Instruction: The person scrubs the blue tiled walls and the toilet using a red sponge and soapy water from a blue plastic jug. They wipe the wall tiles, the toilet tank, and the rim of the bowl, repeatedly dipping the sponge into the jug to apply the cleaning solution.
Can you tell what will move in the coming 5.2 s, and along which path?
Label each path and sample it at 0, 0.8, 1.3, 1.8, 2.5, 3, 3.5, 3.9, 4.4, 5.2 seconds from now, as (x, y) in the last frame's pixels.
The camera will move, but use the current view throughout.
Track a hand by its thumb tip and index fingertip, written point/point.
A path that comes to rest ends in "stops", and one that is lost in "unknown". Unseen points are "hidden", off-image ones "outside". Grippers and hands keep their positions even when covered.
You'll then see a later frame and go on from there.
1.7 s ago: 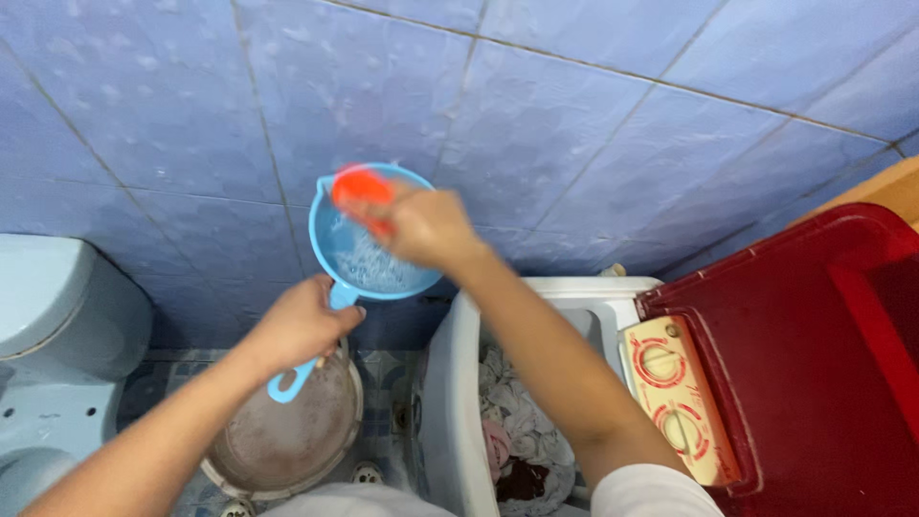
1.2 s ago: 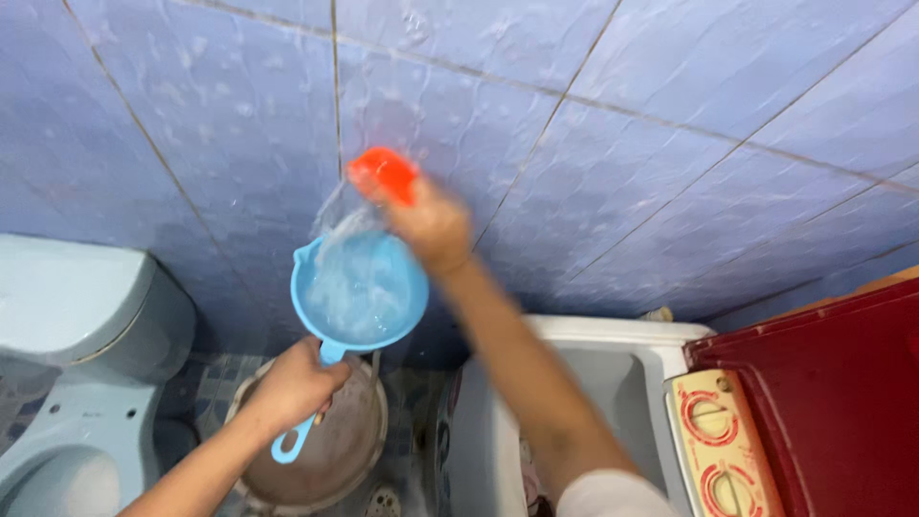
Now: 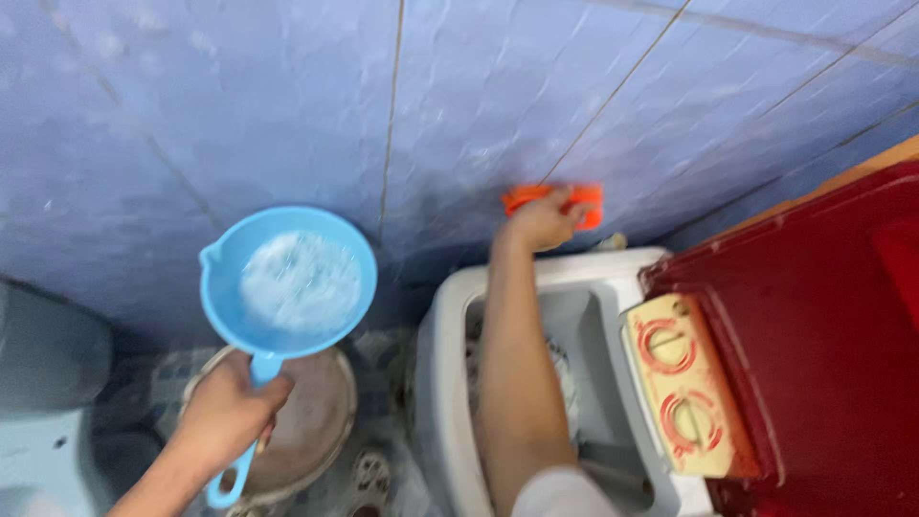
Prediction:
light blue plastic jug: (289, 281) (193, 296) (95, 371) (96, 339) (8, 373) outside outside outside outside outside
red-orange scrub brush: (554, 204) (355, 201) (276, 164) (86, 356) (148, 167) (65, 22) outside (344, 50) (323, 5) (252, 15)
left hand: (287, 375)/(275, 371) (216, 378)/(209, 389) (132, 460)/(128, 457) (128, 427)/(125, 424) (27, 456)/(28, 449) (5, 425)/(7, 428) (6, 410)/(11, 420) (18, 416)/(12, 429) (25, 425)/(22, 433) outside
right hand: (583, 170)/(603, 174) (334, 227)/(338, 216) (287, 194)/(249, 187) (106, 386)/(67, 379) (131, 182)/(120, 155) (66, 107)/(79, 94) (310, 19)/(316, 28) (308, 83)/(306, 92) (280, 47)/(278, 38) (233, 71)/(212, 70)

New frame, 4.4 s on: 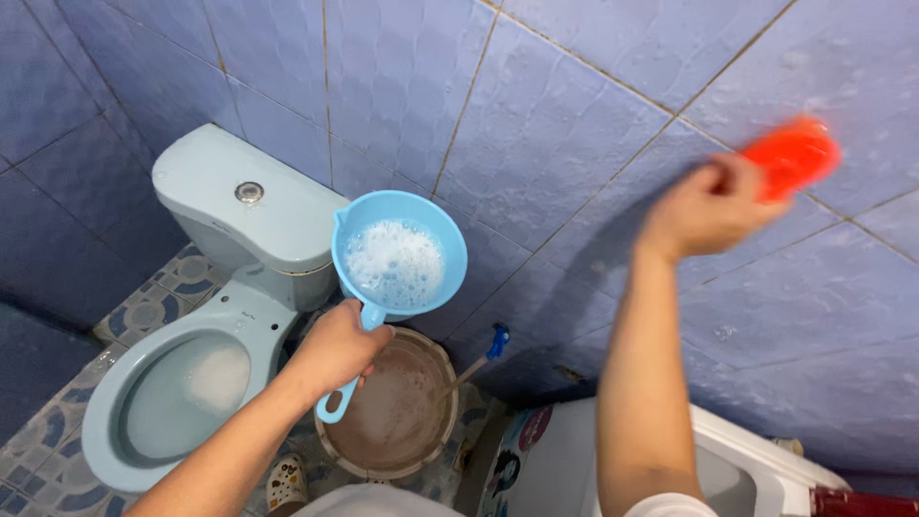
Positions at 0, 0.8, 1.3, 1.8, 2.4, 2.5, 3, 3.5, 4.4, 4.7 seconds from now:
light blue plastic jug: (399, 254) (326, 251) (181, 163) (120, 136) (169, 145) (194, 159) (206, 183) (142, 161) (76, 161) (53, 123)
red-orange scrub brush: (787, 161) (716, 143) (614, 66) outside (370, 56) (295, 140) (273, 175) (330, 70) (268, 82) (162, 177)
left hand: (390, 330)/(378, 332) (338, 332)/(329, 337) (254, 275)/(245, 284) (208, 255)/(202, 262) (227, 258)/(218, 257) (239, 264)/(232, 267) (244, 271)/(240, 277) (215, 263)/(212, 277) (190, 268)/(185, 271) (184, 255)/(177, 248)
right hand: (717, 170)/(717, 163) (660, 168)/(648, 162) (550, 106)/(546, 107) (448, 7)/outside (364, 90)/(371, 86) (310, 181)/(286, 174) (288, 207)/(265, 183) (319, 88)/(327, 53) (271, 115)/(273, 108) (195, 206)/(167, 202)

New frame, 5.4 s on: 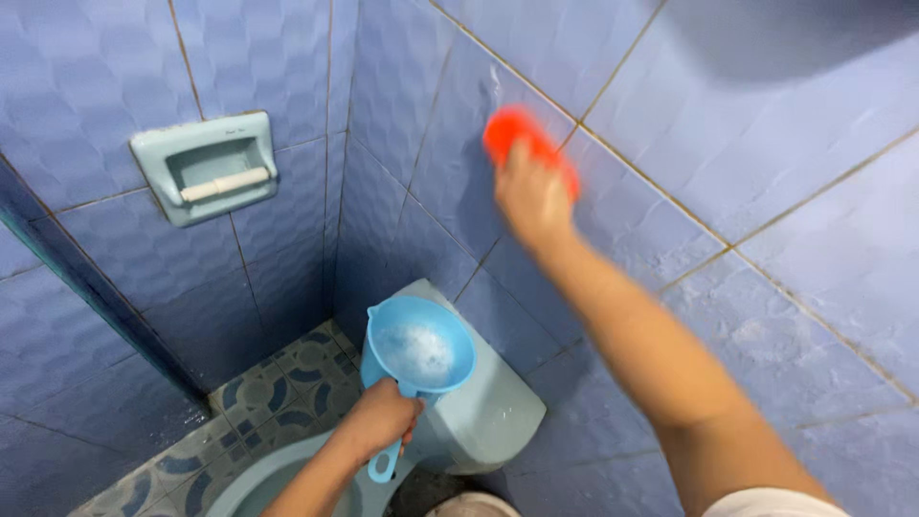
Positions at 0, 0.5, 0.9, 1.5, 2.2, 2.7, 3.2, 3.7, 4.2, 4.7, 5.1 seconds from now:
light blue plastic jug: (421, 346) (465, 322) (503, 328) (496, 330) (472, 344) (578, 374) stops
red-orange scrub brush: (528, 149) (582, 220) (734, 311) (661, 359) (617, 405) (615, 396) (872, 159) outside outside (852, 363) outside
left hand: (422, 398)/(417, 408) (453, 376)/(444, 389) (474, 380)/(463, 390) (481, 383)/(475, 390) (478, 407)/(451, 409) (629, 408)/(611, 405) (893, 176)/(833, 171) outside outside (901, 365)/(894, 361) outside
right hand: (508, 180)/(521, 166) (553, 238)/(575, 233) (705, 320)/(715, 308) (645, 378)/(639, 382) (597, 438)/(584, 418) (596, 443)/(598, 414) outside outside outside outside outside

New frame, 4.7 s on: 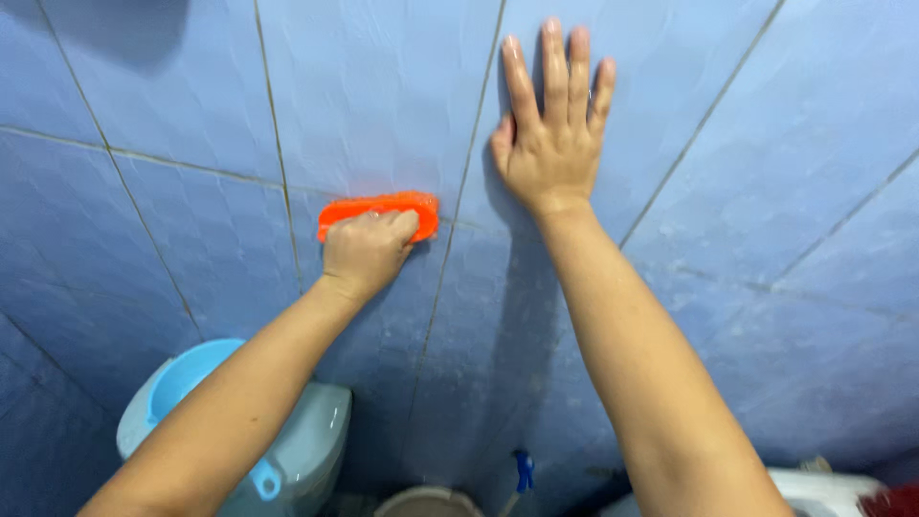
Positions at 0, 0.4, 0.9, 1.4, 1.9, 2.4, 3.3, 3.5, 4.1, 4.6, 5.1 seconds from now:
red-orange scrub brush: (379, 217) (395, 191) (384, 74) (412, 102) (413, 187) (422, 151) (468, 47) (423, 92) (535, 157) (620, 239) (674, 301)
left hand: (408, 197)/(400, 197) (426, 169)/(420, 178) (430, 111)/(428, 115) (458, 132)/(451, 138) (463, 162)/(468, 153) (465, 154)/(461, 154) (404, 148)/(331, 50) (372, 208)/(310, 41) (385, 200)/(342, 45) (385, 197)/(335, 51) (385, 193)/(330, 59)
right hand: (514, 121)/(509, 47) (513, 127)/(508, 55) (572, 125)/(569, 49) (563, 130)/(563, 58) (556, 147)/(558, 80) (552, 155)/(556, 88) (481, 104)/(454, 43) (432, 137)/(412, 92) (519, 192)/(530, 152) (580, 241)/(623, 227) (645, 272)/(682, 273)

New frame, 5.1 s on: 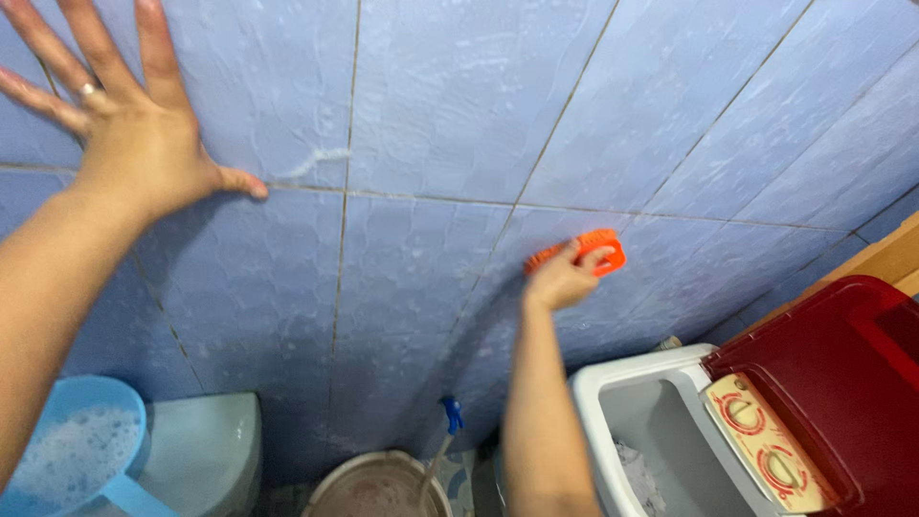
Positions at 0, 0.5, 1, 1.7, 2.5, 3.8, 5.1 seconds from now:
red-orange scrub brush: (579, 256) (542, 180) (560, 58) outside (551, 198) (517, 276) (576, 241)
left hand: (252, 191)/(126, 23) (250, 192)/(116, 15) (249, 185)/(115, 13) (261, 195)/(145, 8) (267, 207)/(160, 52) (250, 212)/(170, 159) (213, 227)/(99, 121)
right hand: (549, 232)/(581, 228) (505, 210)/(534, 179) (507, 104)/(532, 66) outside (516, 196)/(545, 176) (507, 268)/(532, 270) (565, 246)/(571, 251)

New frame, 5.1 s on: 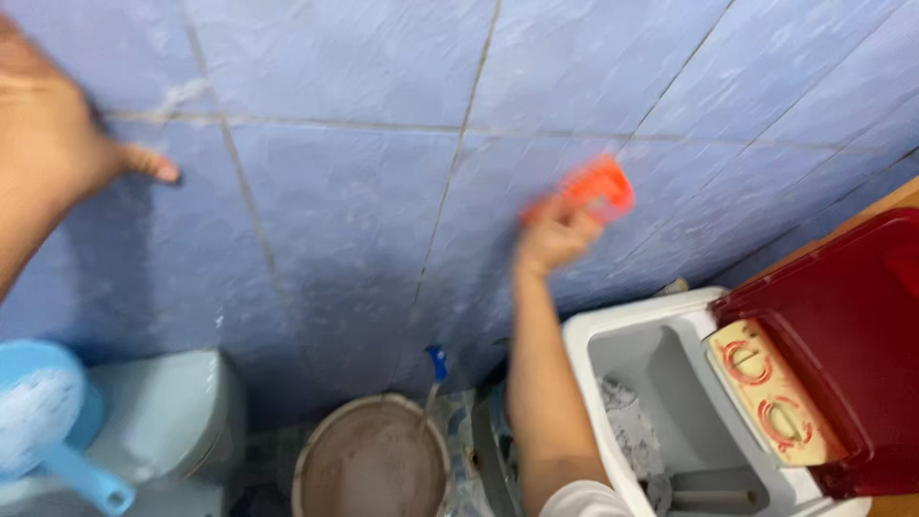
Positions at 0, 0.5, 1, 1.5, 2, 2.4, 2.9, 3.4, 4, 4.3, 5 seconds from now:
light blue plastic jug: (32, 411) (32, 411) (32, 411) (32, 411) (32, 411) (32, 411) (32, 411) (32, 411) (32, 411) (32, 411) (37, 443)
red-orange scrub brush: (586, 194) (610, 229) (652, 256) (670, 183) (533, 151) (467, 141) (605, 62) (491, 30) (321, 157) (284, 11) (245, 129)
left hand: (164, 174)/outside (143, 173)/(66, 102) (133, 173)/(86, 124) (134, 187)/(68, 107) (178, 161)/(9, 14) (193, 155)/outside (210, 163)/outside (212, 167)/outside (198, 224)/(144, 123) (50, 422)/outside (138, 455)/(164, 465)
right hand: (573, 200)/(579, 205) (599, 223)/(608, 226) (653, 230)/(640, 237) (654, 165)/(654, 173) (520, 175)/(535, 155) (458, 176)/(466, 142) (623, 74)/(672, 45) (564, 30)/outside (334, 171)/(349, 150) (290, 95)/(309, 46) (249, 181)/(265, 168)

